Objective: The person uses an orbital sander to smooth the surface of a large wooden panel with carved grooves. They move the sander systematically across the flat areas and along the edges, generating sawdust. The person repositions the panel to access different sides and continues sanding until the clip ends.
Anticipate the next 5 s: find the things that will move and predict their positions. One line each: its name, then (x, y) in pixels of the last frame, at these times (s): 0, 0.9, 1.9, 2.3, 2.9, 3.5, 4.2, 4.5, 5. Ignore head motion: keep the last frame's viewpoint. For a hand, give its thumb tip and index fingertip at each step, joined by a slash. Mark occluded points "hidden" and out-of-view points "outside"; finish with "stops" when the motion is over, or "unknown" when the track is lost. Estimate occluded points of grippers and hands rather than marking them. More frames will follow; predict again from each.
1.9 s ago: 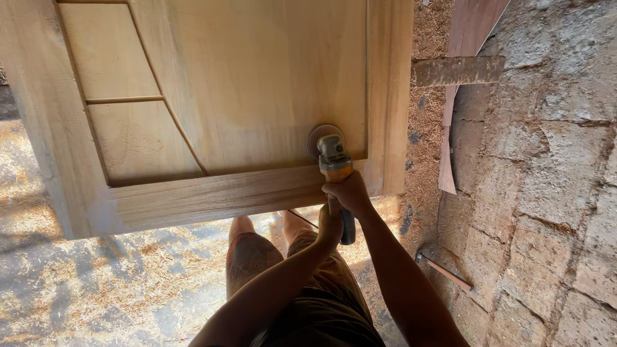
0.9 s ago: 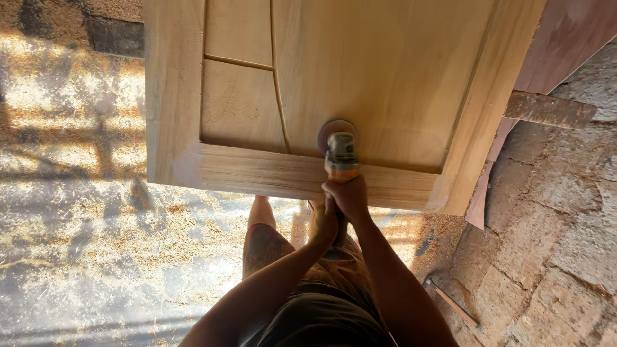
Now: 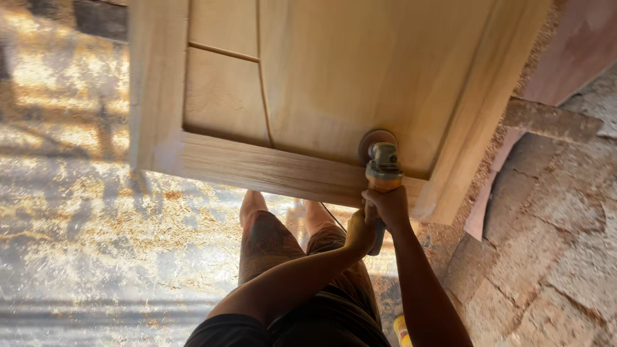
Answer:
orange and black corded disc sander: (384, 177) (247, 174) (187, 242) (179, 239) (175, 240) (184, 243) (196, 239) (205, 242) (252, 148)
left hand: (369, 201)/(374, 216) (254, 204)/(283, 210) (205, 261)/(233, 248) (196, 258)/(227, 249) (195, 256)/(225, 244) (202, 260)/(233, 253) (215, 258)/(243, 249) (231, 255)/(256, 239) (275, 166)/(303, 156)
right hand: (364, 192)/(368, 195) (242, 199)/(248, 197) (189, 264)/(192, 257) (182, 261)/(185, 254) (180, 260)/(182, 253) (186, 264)/(189, 259) (197, 263)/(201, 258) (207, 262)/(209, 253) (261, 169)/(262, 164)

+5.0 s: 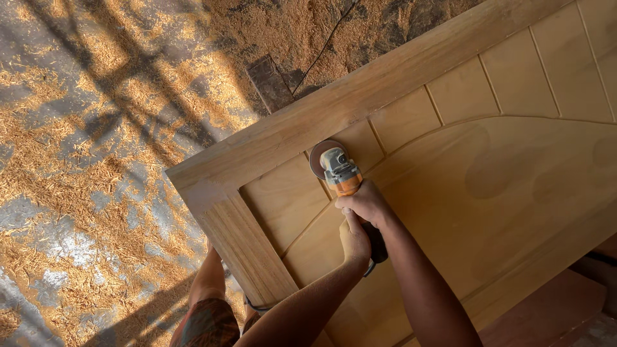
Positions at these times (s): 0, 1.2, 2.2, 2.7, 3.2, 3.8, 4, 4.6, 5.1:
orange and black corded disc sander: (344, 179) (474, 213) (388, 241) (419, 229) (476, 279) (408, 252) (403, 248) (424, 219) (422, 214)
left hand: (345, 209)/(368, 222) (428, 324)/(427, 324) (211, 78)/(206, 75) (303, 40)/(307, 38) (494, 59)/(505, 63) (393, 220)/(374, 207) (390, 214)/(369, 204) (416, 185)/(390, 185) (412, 184)/(389, 187)
right hand: (339, 203)/(342, 200) (454, 231)/(451, 222) (364, 229)/(365, 228) (400, 211)/(400, 211) (467, 256)/(458, 254) (422, 231)/(416, 228) (422, 228)/(415, 224) (446, 196)/(438, 196) (438, 193)/(431, 195)

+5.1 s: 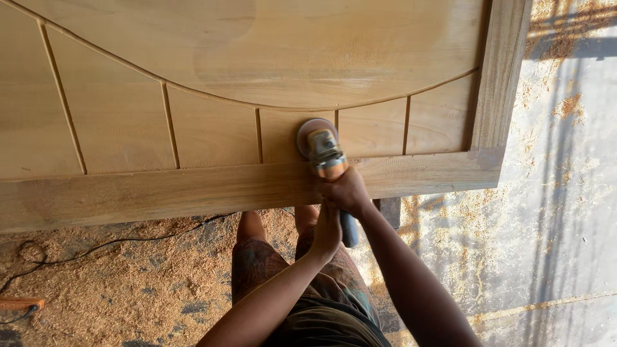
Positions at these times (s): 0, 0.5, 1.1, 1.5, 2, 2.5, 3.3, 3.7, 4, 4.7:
orange and black corded disc sander: (330, 165) (351, 168) (235, 173) (174, 178) (252, 174) (203, 175) (242, 177) (222, 183) (182, 187) (244, 179)
left hand: (333, 201)/(339, 194) (349, 203)/(350, 198) (241, 207)/(255, 198) (193, 212)/(213, 203) (250, 208)/(269, 210) (202, 211)/(226, 213) (237, 214)/(250, 224) (213, 218)/(228, 229) (179, 221)/(203, 226) (241, 213)/(255, 218)
right hand: (320, 188)/(324, 187) (334, 189)/(338, 191) (224, 197)/(233, 197) (169, 202)/(180, 198) (236, 197)/(241, 196) (186, 198)/(194, 200) (217, 199)/(222, 196) (197, 203)/(201, 202) (163, 207)/(172, 207) (221, 198)/(226, 195)

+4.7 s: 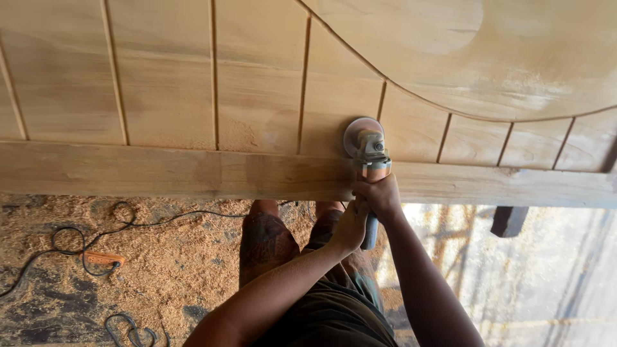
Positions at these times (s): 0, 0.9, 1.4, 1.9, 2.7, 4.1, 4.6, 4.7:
orange and black corded disc sander: (374, 169) (271, 161) (341, 165) (297, 161) (206, 164) (113, 170) (162, 167) (186, 168)
left hand: (366, 201)/(367, 206) (274, 199)/(287, 195) (326, 190)/(332, 209) (279, 187)/(292, 203) (209, 199)/(226, 205) (120, 209)/(146, 216) (164, 204)/(182, 215) (177, 201)/(197, 215)
right hand: (354, 186)/(360, 183) (255, 183)/(267, 179) (318, 180)/(322, 176) (273, 175)/(277, 177) (194, 188)/(203, 186) (89, 194)/(98, 191) (133, 191)/(144, 188) (159, 190)/(168, 189)

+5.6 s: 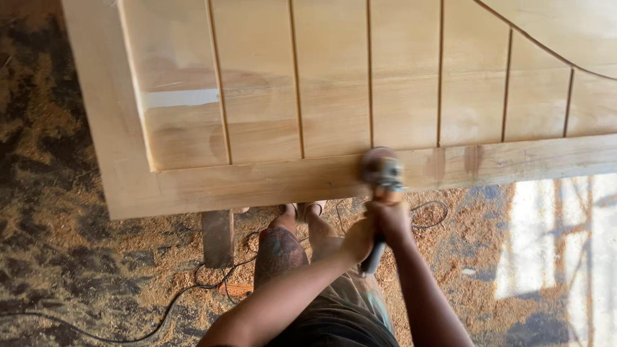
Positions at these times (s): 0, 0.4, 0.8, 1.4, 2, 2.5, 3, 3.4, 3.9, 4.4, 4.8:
orange and black corded disc sander: (388, 193) (378, 186) (291, 182) (181, 181) (285, 162) (298, 174) (253, 175) (226, 164) (259, 163) (207, 152) (236, 147)
left hand: (377, 220)/(377, 234) (358, 202)/(360, 230) (273, 202)/(293, 220) (189, 209)/(219, 213) (277, 189)/(295, 210) (282, 191)/(301, 216) (234, 196)/(258, 217) (211, 188)/(237, 207) (252, 190)/(275, 206) (204, 181)/(231, 185) (223, 174)/(249, 189)
right hand: (370, 205)/(373, 201) (358, 197)/(362, 194) (271, 196)/(276, 193) (172, 205)/(188, 197) (269, 183)/(275, 181) (275, 187)/(280, 188) (233, 189)/(239, 193) (208, 181)/(217, 184) (243, 187)/(252, 184) (198, 174)/(209, 172) (214, 165)/(224, 166)

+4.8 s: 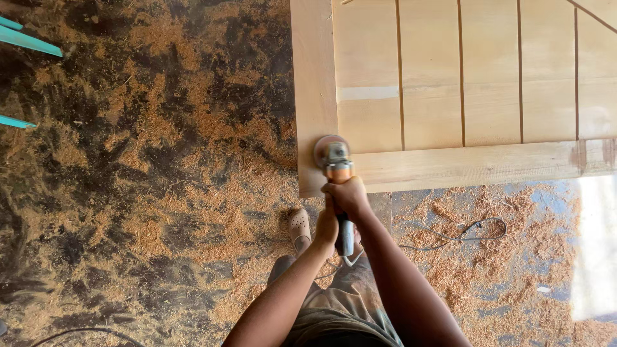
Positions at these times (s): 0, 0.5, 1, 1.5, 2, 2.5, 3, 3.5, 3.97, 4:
orange and black corded disc sander: (338, 173) (304, 190) (392, 195) (352, 196) (317, 202) (311, 180) (353, 172) (350, 176) (431, 170) (438, 169)
left hand: (325, 198)/(345, 213) (307, 218)/(330, 227) (377, 217)/(388, 239) (336, 216)/(357, 232) (307, 226)/(331, 235) (307, 209)/(331, 218) (337, 196)/(357, 211) (340, 204)/(362, 215) (419, 195)/(436, 209) (425, 194)/(442, 208)
right hand: (323, 189)/(329, 190) (304, 213)/(311, 209) (373, 209)/(378, 204) (338, 212)/(342, 212) (310, 220)/(317, 219) (308, 202)/(316, 200) (339, 188)/(344, 188) (341, 193)/(350, 196) (422, 185)/(426, 184) (427, 185)/(431, 184)

